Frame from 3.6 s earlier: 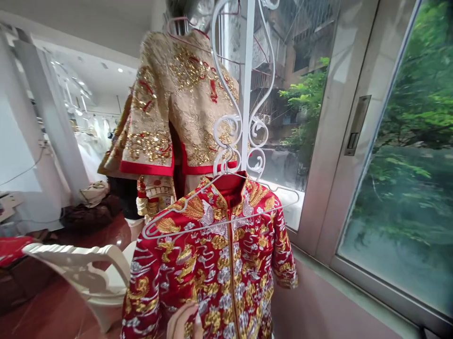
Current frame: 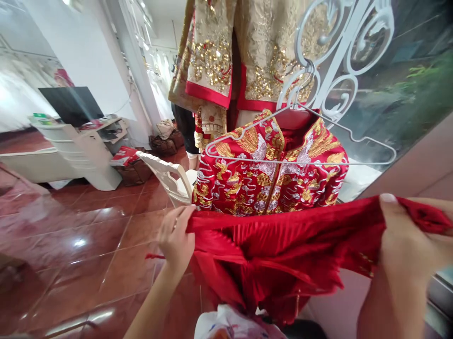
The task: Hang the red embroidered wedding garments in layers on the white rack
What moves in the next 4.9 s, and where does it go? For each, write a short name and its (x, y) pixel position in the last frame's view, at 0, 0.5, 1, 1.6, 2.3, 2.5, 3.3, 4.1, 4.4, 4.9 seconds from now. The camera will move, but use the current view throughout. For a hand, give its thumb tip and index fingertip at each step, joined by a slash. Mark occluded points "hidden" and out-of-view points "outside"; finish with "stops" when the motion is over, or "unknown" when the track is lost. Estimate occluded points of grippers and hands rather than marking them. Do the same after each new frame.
red pleated embroidered skirt: (283, 254) (287, 252) (271, 241) (268, 222) (271, 219) (272, 218) (262, 224) (264, 216) (269, 211) (256, 215)
white wire hanger: (297, 139) (297, 139) (297, 139) (297, 139) (323, 130) (319, 131) (306, 133) (326, 132) (309, 135) (298, 138)
left hand: (187, 226)/(196, 209) (193, 204)/(197, 202) unknown

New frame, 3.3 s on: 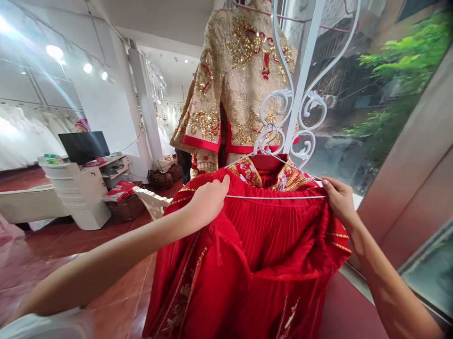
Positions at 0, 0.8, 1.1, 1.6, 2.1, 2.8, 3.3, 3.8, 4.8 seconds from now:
red pleated embroidered skirt: (248, 264) (251, 254) (254, 248) (243, 254) (249, 258) (246, 265) (248, 264) (235, 250) (239, 261)
white wire hanger: (268, 179) (276, 181) (271, 181) (266, 181) (268, 183) (260, 179) (252, 180) (252, 178) (260, 179)
left hand: (219, 187)/(225, 177) (275, 201)/(290, 194) (274, 202)/(287, 196) (271, 203)/(278, 203) (268, 205)/(280, 204) (269, 204)/(272, 196) (199, 189)/(205, 194) (204, 111)/(204, 119) (177, 194)/(187, 183)
right hand: (321, 182)/(314, 181) (348, 147)/(325, 165) (326, 128)/(320, 150) (329, 190)/(318, 176) (364, 158)/(355, 160) (289, 168)/(286, 162) (254, 147)/(266, 145) (257, 151)/(266, 147) (253, 154)/(260, 150)

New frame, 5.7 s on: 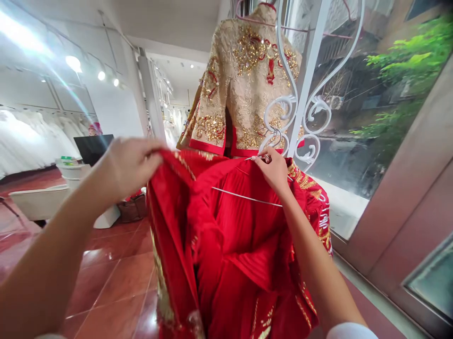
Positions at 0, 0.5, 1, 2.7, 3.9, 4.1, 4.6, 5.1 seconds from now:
red pleated embroidered skirt: (237, 250) (252, 250) (249, 253) (239, 241) (257, 255) (253, 255) (243, 254) (250, 262)
white wire hanger: (258, 181) (263, 183) (263, 179) (263, 183) (268, 183) (266, 184) stops
left hand: (163, 158)/(176, 159) (236, 232)/(235, 227) (216, 152)/(214, 168) (172, 181)/(174, 180) (298, 201)/(303, 175) (298, 202)/(301, 179) (223, 223)/(206, 212) (229, 234)/(229, 241)
right hand: (254, 157)/(259, 159) (255, 158)/(260, 159) (255, 157)/(261, 159) (317, 203)/(322, 196) unknown

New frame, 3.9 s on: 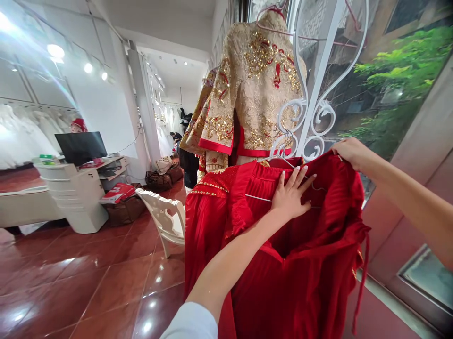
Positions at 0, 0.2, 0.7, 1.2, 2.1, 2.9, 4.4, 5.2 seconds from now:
red pleated embroidered skirt: (273, 254) (269, 255) (259, 254) (273, 262) (276, 258) (281, 257) (279, 259) (261, 250)
white wire hanger: (277, 184) (277, 184) (275, 183) (275, 183) (283, 183) (284, 188) (291, 181) (274, 185)
left hand: (310, 201)/(315, 175) (310, 202)/(312, 179) (238, 224)/(221, 213) (246, 235)/(245, 242) (285, 204)/(279, 202) (290, 211)/(292, 207) (268, 175)/(266, 171) (305, 209)/(310, 212)

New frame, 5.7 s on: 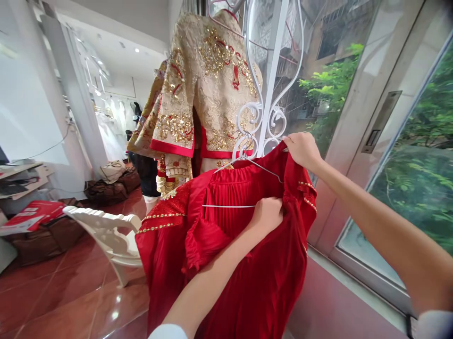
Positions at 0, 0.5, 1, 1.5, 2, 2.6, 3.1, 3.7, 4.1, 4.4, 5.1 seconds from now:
red pleated embroidered skirt: (230, 254) (224, 259) (235, 266) (237, 267) (233, 262) (231, 261) (230, 254) (231, 261) (234, 254) (230, 258) (234, 257)
white wire hanger: (241, 188) (239, 188) (238, 187) (240, 183) (236, 182) (229, 182) (235, 183) (245, 184) (247, 189) (246, 188) (239, 185)
left hand: (278, 207)/(281, 208) (277, 196)/(268, 205) (279, 201)/(273, 210) (204, 179)/(199, 173) (193, 155)/(193, 165) (189, 159)/(183, 162) (198, 116)/(200, 120) (264, 207)/(258, 204) (264, 208)/(259, 212) (263, 206)/(262, 207) (152, 213)/(152, 211)

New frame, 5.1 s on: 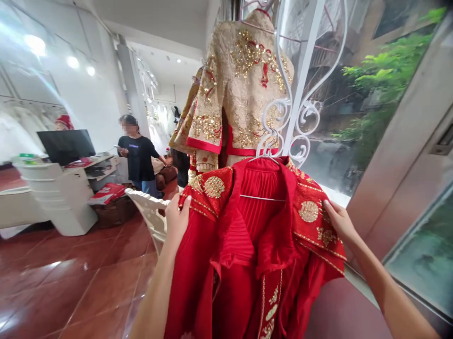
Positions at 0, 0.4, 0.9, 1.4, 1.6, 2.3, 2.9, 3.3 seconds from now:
red pleated embroidered skirt: (251, 250) (252, 253) (251, 244) (249, 238) (248, 237) (247, 240) (246, 237) (247, 236)
left hand: (185, 198)/(184, 197) (175, 216)/(176, 218) (217, 267)/(208, 254) (214, 271)/(213, 268) (219, 277)/(220, 274) (249, 293)/(250, 284) (250, 289)/(255, 289) (252, 290)/(258, 298)
right hand: (323, 202)/(315, 204) (322, 211)/(315, 216) (283, 269)/(287, 264) (294, 269)/(293, 270) (288, 270)/(286, 278) (258, 278)/(258, 283) (252, 281)/(250, 292) (251, 278)/(251, 290)

